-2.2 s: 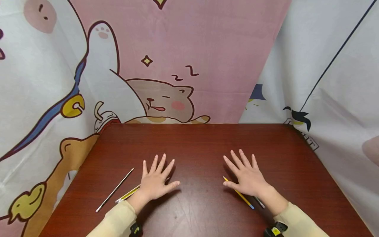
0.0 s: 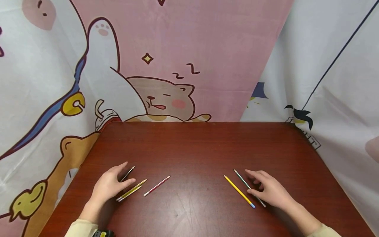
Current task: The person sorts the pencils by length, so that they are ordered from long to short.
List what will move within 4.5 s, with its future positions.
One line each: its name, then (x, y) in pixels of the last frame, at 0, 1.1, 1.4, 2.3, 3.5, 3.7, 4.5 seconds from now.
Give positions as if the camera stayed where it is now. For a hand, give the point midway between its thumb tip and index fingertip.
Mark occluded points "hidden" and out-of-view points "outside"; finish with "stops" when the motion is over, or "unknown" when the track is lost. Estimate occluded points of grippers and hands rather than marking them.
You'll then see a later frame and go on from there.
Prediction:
long black striped pencil: (126, 176) (126, 176) (118, 184) (119, 182) (117, 183) (122, 180) (150, 162)
teal striped pencil: (249, 188) (249, 188) (249, 188) (248, 185) (246, 179) (244, 178) (221, 173)
left hand: (134, 172) (124, 182) (124, 183) (124, 182) (123, 178) (128, 175) (155, 159)
right hand: (251, 182) (251, 185) (251, 186) (250, 183) (249, 177) (246, 175) (224, 171)

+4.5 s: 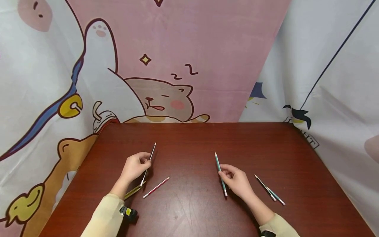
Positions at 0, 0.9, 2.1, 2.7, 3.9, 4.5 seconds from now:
long black striped pencil: (149, 163) (155, 156) stops
teal striped pencil: (221, 174) (203, 171) (186, 164) (178, 160) (173, 160) (168, 159)
left hand: (154, 160) (159, 152) (161, 152) (161, 152) (157, 167) (156, 173)
right hand: (224, 171) (206, 167) (189, 160) (181, 157) (176, 155) (171, 155)

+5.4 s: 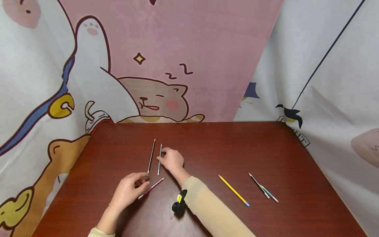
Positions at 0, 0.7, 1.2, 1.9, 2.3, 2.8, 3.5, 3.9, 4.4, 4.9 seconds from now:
left hand: (152, 180) (149, 178) (139, 175) (135, 182) (134, 184) stops
right hand: (163, 155) (168, 157) (185, 163) (215, 169) (229, 174) (237, 182) (235, 188) stops

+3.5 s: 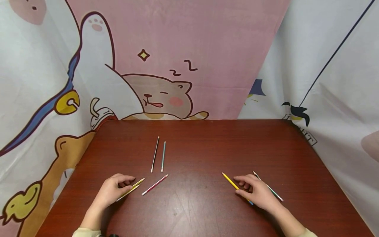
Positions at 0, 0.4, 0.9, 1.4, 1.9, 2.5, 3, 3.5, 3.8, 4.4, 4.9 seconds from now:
yellow pencil with blue end: (237, 188) (238, 188) (238, 187) (239, 187) (240, 186) (240, 185) (240, 181) (240, 175) (237, 172) (219, 171) (206, 167)
yellow striped pencil with white end: (133, 186) (133, 185) (132, 185) (132, 184) (131, 184) (131, 184) (130, 182) (129, 180) (130, 179) (133, 180) (137, 176)
left hand: (137, 184) (137, 185) (137, 184) (137, 183) (136, 183) (136, 183) (136, 182) (135, 179) (136, 179) (139, 176) (142, 174)
right hand: (239, 186) (239, 187) (239, 188) (239, 186) (240, 186) (240, 185) (241, 181) (242, 174) (238, 171) (220, 169) (206, 166)

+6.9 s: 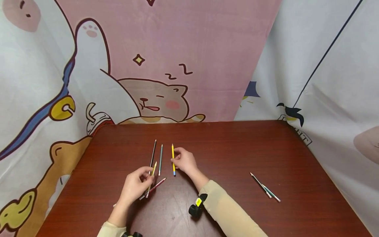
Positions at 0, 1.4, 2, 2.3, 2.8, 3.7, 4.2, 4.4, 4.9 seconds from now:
yellow striped pencil with white end: (152, 179) (157, 173) (161, 170) (164, 168) (171, 166) (175, 161) stops
left hand: (156, 176) (161, 170) (165, 166) (169, 165) (176, 162) (180, 156) stops
right hand: (176, 156) (173, 157) (176, 159) (181, 163) (190, 167) (212, 171) (219, 171) stops

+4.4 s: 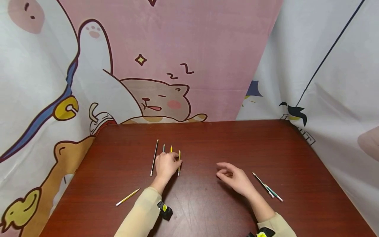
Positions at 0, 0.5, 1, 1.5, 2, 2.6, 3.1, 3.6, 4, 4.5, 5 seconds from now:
left hand: (184, 159) (184, 158) (183, 158) (182, 164) (171, 171) (152, 174) (143, 172) (148, 175) (154, 180) (160, 185) (161, 187)
right hand: (222, 171) (223, 171) (227, 172) (232, 174) (240, 174) (253, 174) (262, 174) (269, 177) (266, 180) (262, 181) (261, 180)

